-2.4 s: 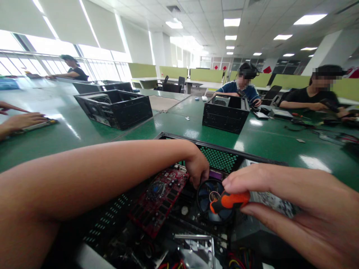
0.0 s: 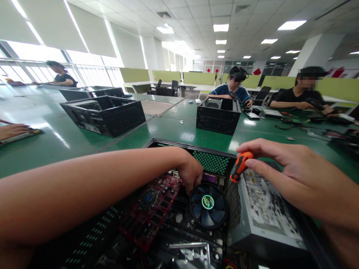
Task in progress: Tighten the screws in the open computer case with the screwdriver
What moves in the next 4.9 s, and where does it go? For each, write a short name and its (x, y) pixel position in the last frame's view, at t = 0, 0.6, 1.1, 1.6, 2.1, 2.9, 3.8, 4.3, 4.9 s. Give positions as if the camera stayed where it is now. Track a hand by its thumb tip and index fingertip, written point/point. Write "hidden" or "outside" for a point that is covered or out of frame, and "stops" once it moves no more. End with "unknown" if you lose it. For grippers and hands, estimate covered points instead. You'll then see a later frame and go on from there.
orange and black screwdriver: (239, 167) (234, 164) (233, 165) (233, 164) (246, 196) (237, 195) (216, 209) (217, 211) (214, 212)
right hand: (246, 159)/(234, 157) (242, 158)/(231, 156) (233, 161)/(236, 164) (233, 161)/(227, 161) (258, 197)/(238, 180) (232, 197)/(241, 200) (221, 220)/(207, 199) (222, 221)/(217, 212) (227, 217)/(211, 208)

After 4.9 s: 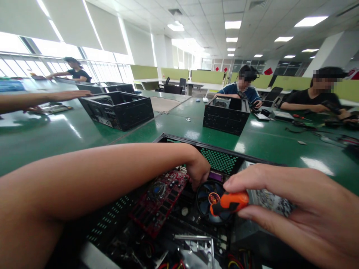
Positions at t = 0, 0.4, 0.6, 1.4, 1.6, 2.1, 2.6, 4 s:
orange and black screwdriver: (227, 203) (254, 158) (252, 159) (251, 160) (248, 162) (246, 160) (243, 158) (254, 186)
right hand: (240, 208)/(224, 199) (264, 158)/(255, 153) (261, 153)/(251, 152) (261, 156)/(250, 153) (258, 156)/(247, 153) (244, 156)/(249, 161) (244, 155)/(236, 152) (259, 183)/(243, 178)

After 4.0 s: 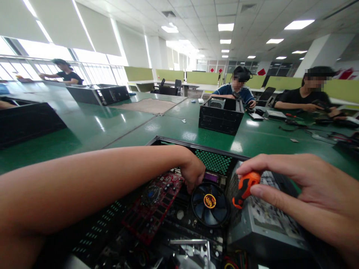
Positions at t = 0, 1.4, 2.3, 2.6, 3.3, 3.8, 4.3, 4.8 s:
orange and black screwdriver: (244, 189) (228, 205) (220, 201) (218, 203) (223, 186) (238, 161) (235, 162) (238, 162)
left hand: (186, 194)/(187, 194) (187, 195)/(188, 192) (185, 195)/(189, 193) (185, 197)/(188, 193) (189, 195)/(195, 191) (186, 195)/(187, 193) stops
right hand: (249, 185)/(233, 180) (231, 221)/(219, 200) (228, 207)/(212, 198) (228, 205)/(215, 201) (236, 187)/(218, 179) (246, 157)/(233, 150) (243, 159)/(229, 153) (246, 159)/(232, 154)

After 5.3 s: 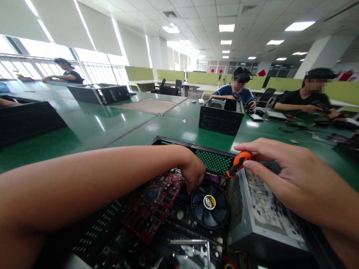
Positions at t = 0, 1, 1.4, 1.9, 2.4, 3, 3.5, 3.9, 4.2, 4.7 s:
orange and black screwdriver: (237, 164) (232, 164) (236, 169) (235, 163) (255, 194) (245, 192) (244, 192) (247, 198) (241, 197) (223, 210)
right hand: (246, 160)/(232, 153) (240, 160)/(224, 155) (236, 165)/(238, 168) (244, 160)/(227, 154) (266, 194)/(245, 173) (255, 187)/(234, 178) (243, 202)/(227, 175) (244, 201)/(245, 196) (241, 208)/(231, 188) (235, 214)/(211, 212)

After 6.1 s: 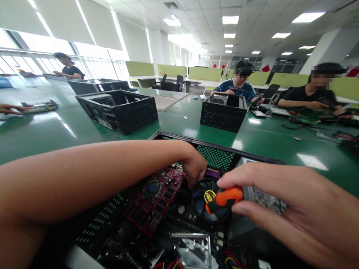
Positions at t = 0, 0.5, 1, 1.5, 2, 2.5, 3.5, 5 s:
orange and black screwdriver: (222, 200) (227, 200) (248, 155) (241, 158) (239, 160) (239, 158) (248, 183) hidden
right hand: (230, 204)/(214, 200) (237, 203)/(227, 199) (258, 155)/(243, 149) (252, 157)/(235, 151) (246, 157)/(234, 154) (248, 155)/(233, 148) (255, 180)/(233, 177) unknown

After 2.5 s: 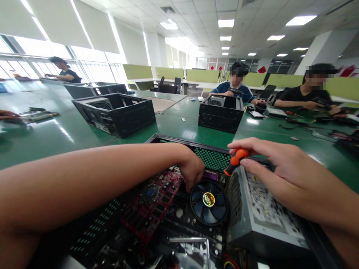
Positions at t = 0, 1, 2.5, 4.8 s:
orange and black screwdriver: (234, 161) (242, 187) hidden hidden
right hand: (243, 158)/(228, 151) (249, 184)/(228, 180) unknown

